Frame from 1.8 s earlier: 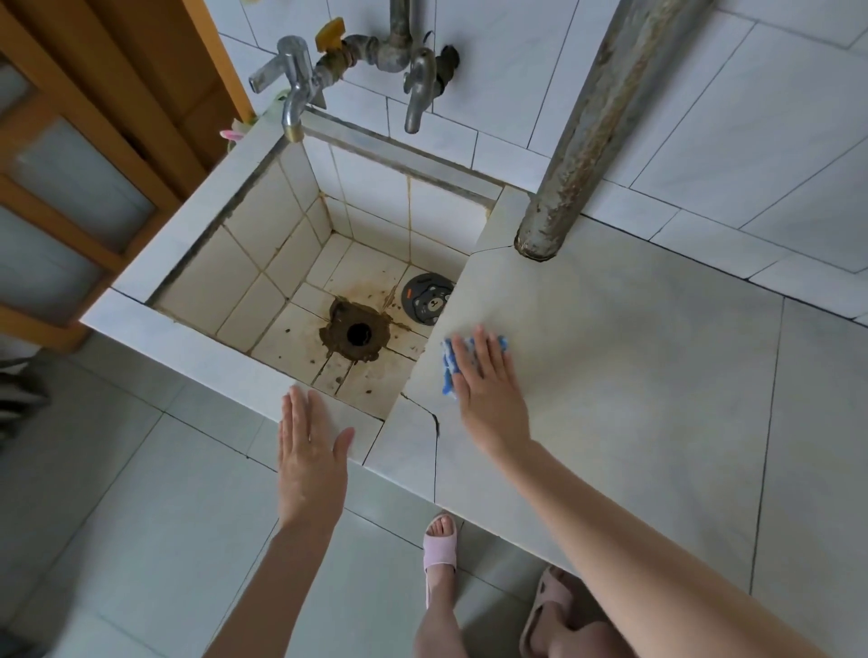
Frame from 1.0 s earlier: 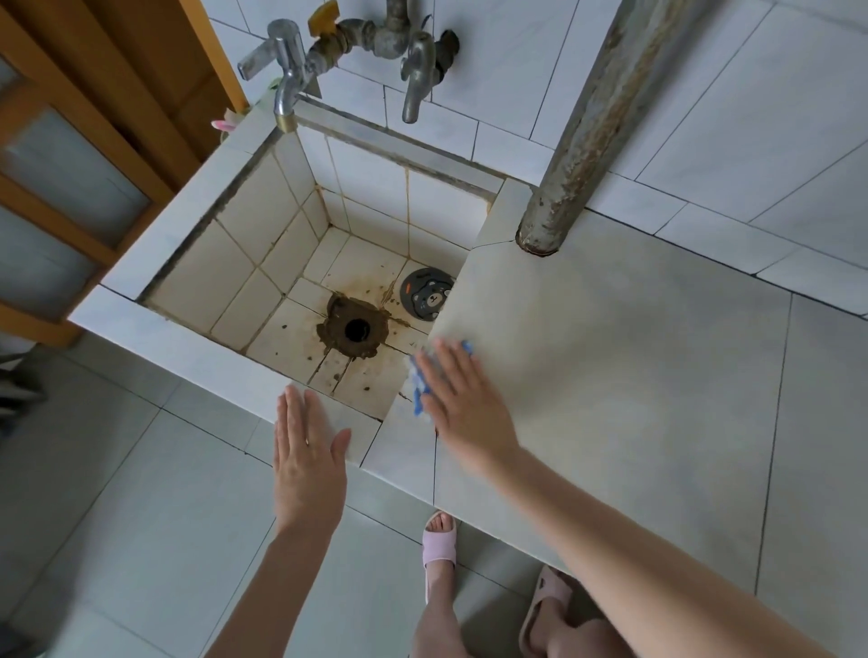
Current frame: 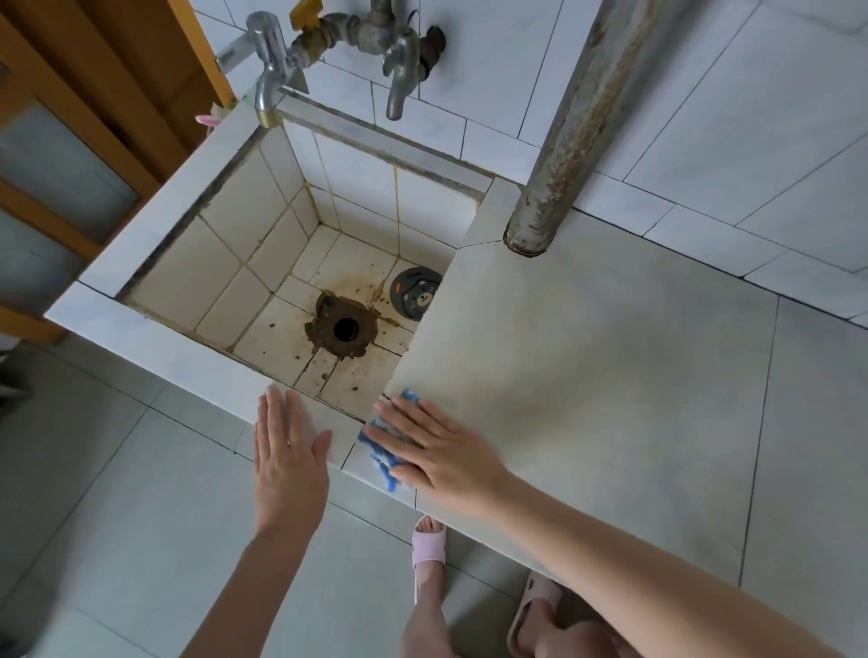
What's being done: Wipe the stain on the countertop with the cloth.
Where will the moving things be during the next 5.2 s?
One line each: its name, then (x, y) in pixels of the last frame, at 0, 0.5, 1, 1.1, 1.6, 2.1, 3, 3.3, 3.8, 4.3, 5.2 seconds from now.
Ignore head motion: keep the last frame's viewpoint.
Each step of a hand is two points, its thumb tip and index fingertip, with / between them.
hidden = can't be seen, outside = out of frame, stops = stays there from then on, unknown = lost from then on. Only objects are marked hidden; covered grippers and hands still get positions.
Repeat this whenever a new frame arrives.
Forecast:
blue and white striped cloth: (392, 438) (468, 288) (409, 449) (416, 462) (520, 367) (585, 395) (575, 373) (475, 412) (508, 336) (571, 284) (485, 210)
left hand: (323, 434)/(287, 397) (323, 431)/(287, 396) (323, 431)/(287, 396) (327, 427)/(291, 389) (378, 457)/(393, 409) (400, 458)/(398, 409) (411, 462)/(397, 414) (413, 461)/(397, 414) (433, 424)/(419, 386) (443, 408)/(433, 367) (432, 408)/(430, 364)
right hand: (394, 461)/(374, 421) (461, 300)/(461, 271) (404, 470)/(391, 428) (413, 484)/(400, 440) (513, 378)/(510, 354) (576, 411)/(570, 390) (571, 376)/(572, 357) (465, 427)/(460, 387) (495, 342)/(492, 321) (546, 290)/(557, 279) (465, 222)/(478, 200)

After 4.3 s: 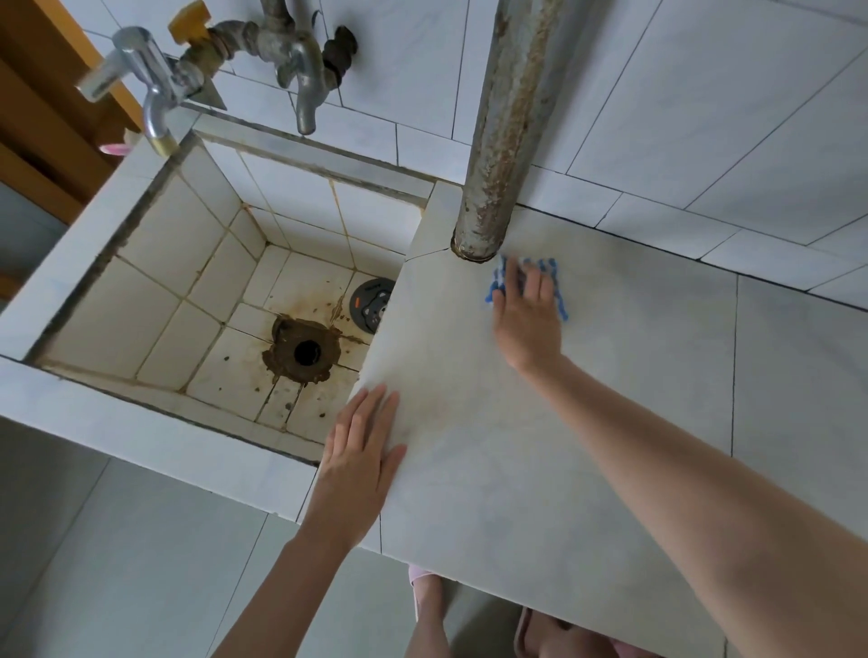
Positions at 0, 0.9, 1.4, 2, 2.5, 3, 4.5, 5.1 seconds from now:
blue and white striped cloth: (526, 286) (428, 218) (430, 259) (491, 308) (442, 358) (529, 331) (496, 401) (538, 454)
left hand: (401, 439)/(388, 395) (388, 442)/(383, 393) (389, 440)/(383, 395) (388, 441)/(383, 394) (388, 442)/(382, 396) (389, 444)/(384, 395) (343, 502)/(339, 447) (345, 508)/(336, 450)
right hand: (501, 296)/(513, 283) (408, 233)/(421, 207) (417, 272)/(424, 241) (477, 326)/(475, 305) (434, 383)/(419, 354) (513, 334)/(501, 328) (482, 421)/(467, 391) (522, 469)/(508, 437)

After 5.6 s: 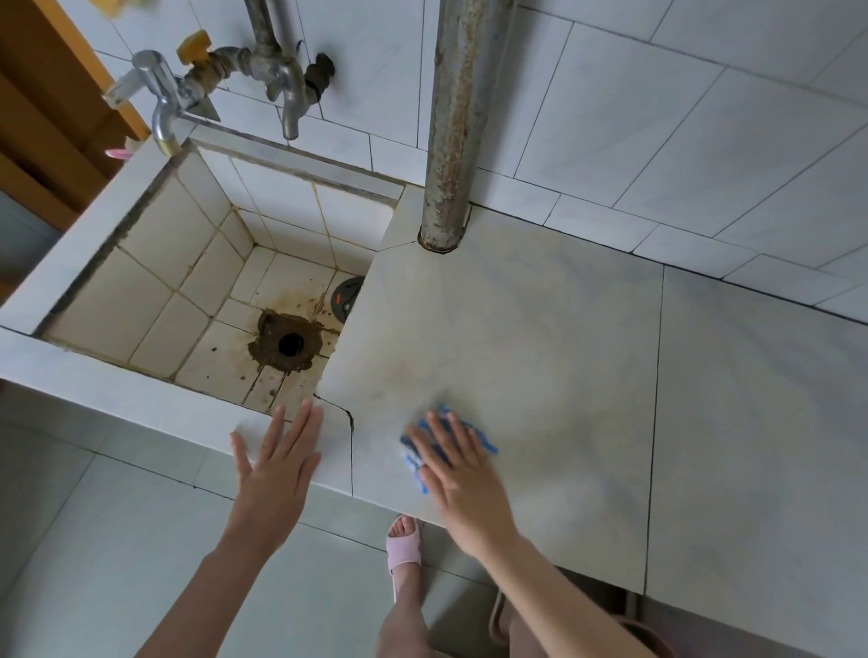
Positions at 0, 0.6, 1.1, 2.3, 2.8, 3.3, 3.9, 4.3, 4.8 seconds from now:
blue and white striped cloth: (443, 446) (391, 462) (598, 535) (473, 432) (587, 384) (574, 340) (440, 415) (479, 317) (411, 398)
left hand: (310, 453)/(314, 411) (305, 454)/(308, 412) (380, 444)/(369, 394) (397, 368)/(397, 328) (408, 359)/(403, 319) (416, 366)/(404, 324) (405, 354)/(406, 323) (402, 377)/(397, 336) (375, 412)/(359, 365)
right hand: (429, 464)/(417, 435) (371, 487)/(366, 451) (575, 543)/(584, 505) (449, 444)/(452, 409) (562, 391)/(565, 369) (554, 349)/(553, 329) (429, 438)/(412, 405) (464, 327)/(459, 307) (400, 416)/(381, 391)

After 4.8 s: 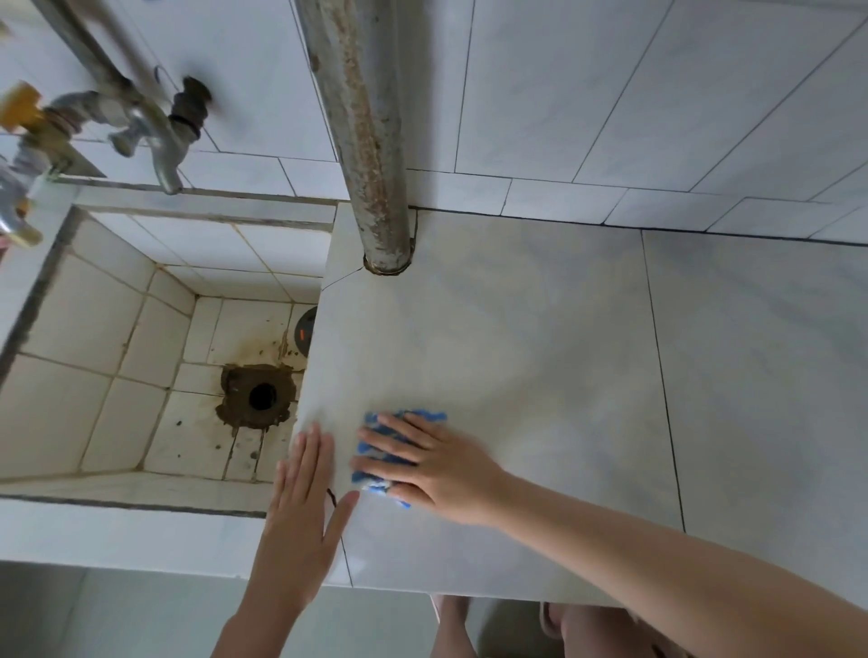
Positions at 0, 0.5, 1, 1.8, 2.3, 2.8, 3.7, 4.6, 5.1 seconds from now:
blue and white striped cloth: (395, 453) (494, 283) (493, 264) (451, 254) (456, 229) (582, 244) (616, 267) (649, 306) (624, 345)
left hand: (356, 487)/(327, 432) (376, 421)/(346, 373) (395, 360)/(370, 314) (408, 338)/(389, 298) (408, 337)/(391, 298) (409, 337)/(387, 299) (404, 338)/(392, 298) (429, 362)/(416, 321) (428, 361)/(414, 324)
right hand: (387, 478)/(360, 454) (477, 292)/(475, 262) (476, 278)/(474, 256) (446, 275)/(434, 258) (448, 242)/(444, 213) (557, 248)/(568, 230) (594, 278)/(601, 255) (629, 318)/(633, 299) (606, 362)/(605, 333)

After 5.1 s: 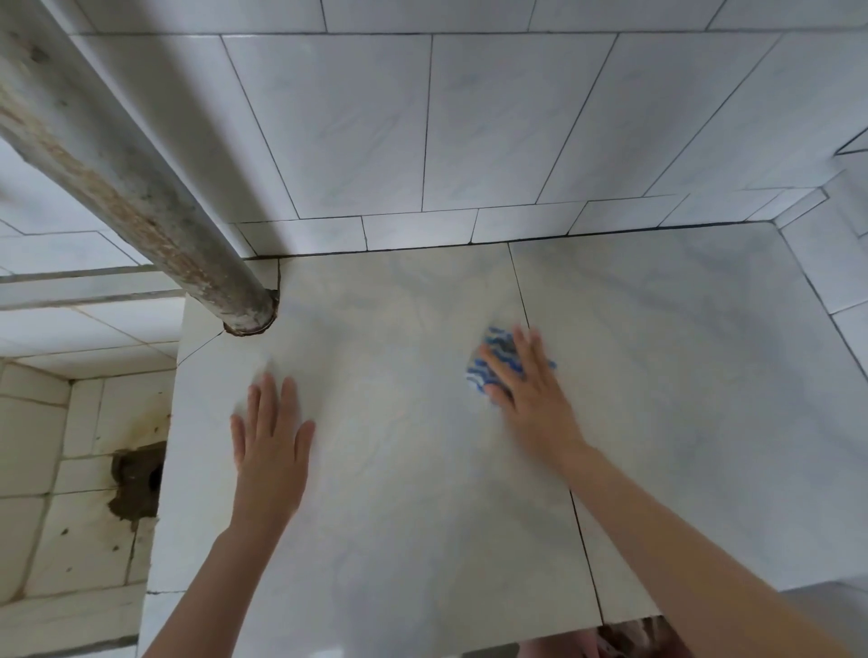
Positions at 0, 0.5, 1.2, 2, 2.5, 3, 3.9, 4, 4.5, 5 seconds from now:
blue and white striped cloth: (505, 361) (445, 457) (488, 461) (558, 452) (521, 531) (679, 554) (716, 493) (633, 479) (715, 388) (564, 373)
left hand: (306, 420)/(286, 382) (307, 417)/(286, 383) (373, 445)/(343, 404) (400, 454)/(374, 407) (424, 474)/(401, 425) (440, 494)/(417, 442) (500, 453)/(482, 402) (500, 443)/(485, 392) (503, 402)/(487, 356) (502, 399)/(486, 356)
right hand: (490, 382)/(487, 351) (435, 479)/(423, 442) (477, 486)/(467, 446) (540, 469)/(537, 431) (508, 554)/(500, 506) (674, 574)/(672, 536) (690, 497)/(698, 467) (611, 498)/(614, 458) (698, 397)/(704, 375) (554, 392)/(548, 360)

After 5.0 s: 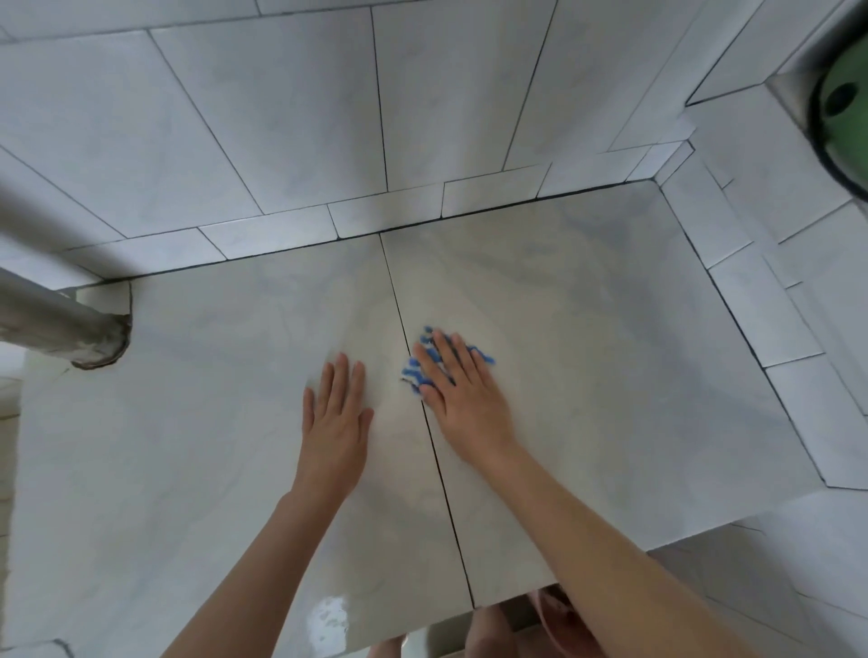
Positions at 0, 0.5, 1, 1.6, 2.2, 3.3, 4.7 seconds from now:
blue and white striped cloth: (442, 362) (510, 301) (490, 248) (390, 264) (543, 226) (600, 206) (648, 193)
left hand: (368, 400)/(352, 358) (378, 362)/(354, 319) (382, 365)/(351, 321) (413, 356)/(360, 303) (415, 355)/(364, 302) (423, 347)/(374, 296) (469, 333)/(426, 285)
right hand: (431, 384)/(428, 351) (489, 314)/(501, 290) (474, 260)/(481, 235) (379, 287)/(377, 270) (524, 235)/(534, 213) (580, 219)/(585, 198) (632, 202)/(641, 179)

